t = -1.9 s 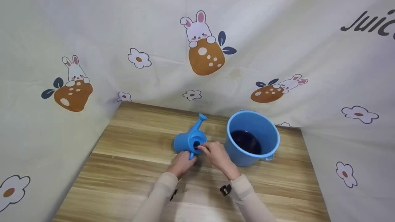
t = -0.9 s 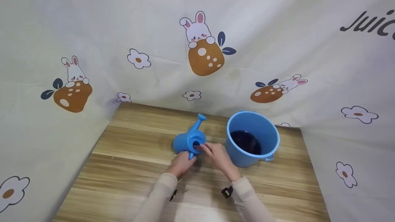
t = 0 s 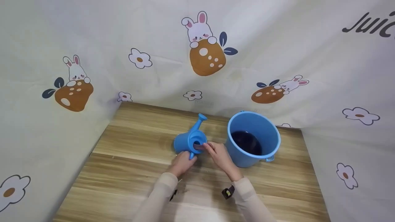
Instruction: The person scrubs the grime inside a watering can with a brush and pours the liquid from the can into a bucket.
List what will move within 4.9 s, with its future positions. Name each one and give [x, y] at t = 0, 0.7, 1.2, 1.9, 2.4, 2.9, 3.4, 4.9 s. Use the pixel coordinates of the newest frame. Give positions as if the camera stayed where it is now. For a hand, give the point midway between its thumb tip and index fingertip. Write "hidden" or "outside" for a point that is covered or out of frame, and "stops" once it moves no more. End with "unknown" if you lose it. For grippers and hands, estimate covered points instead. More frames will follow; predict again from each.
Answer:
right hand: [204, 150] [198, 150] [200, 150] [206, 149] [207, 148] [201, 147] [196, 148] [199, 152]

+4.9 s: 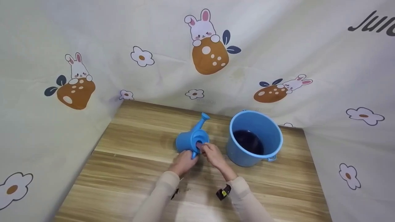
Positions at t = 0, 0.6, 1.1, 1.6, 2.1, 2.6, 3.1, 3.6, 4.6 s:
right hand: [200, 151] [200, 148] [199, 149] [198, 146] [198, 149] [198, 146] [198, 143] [201, 143] [203, 144]

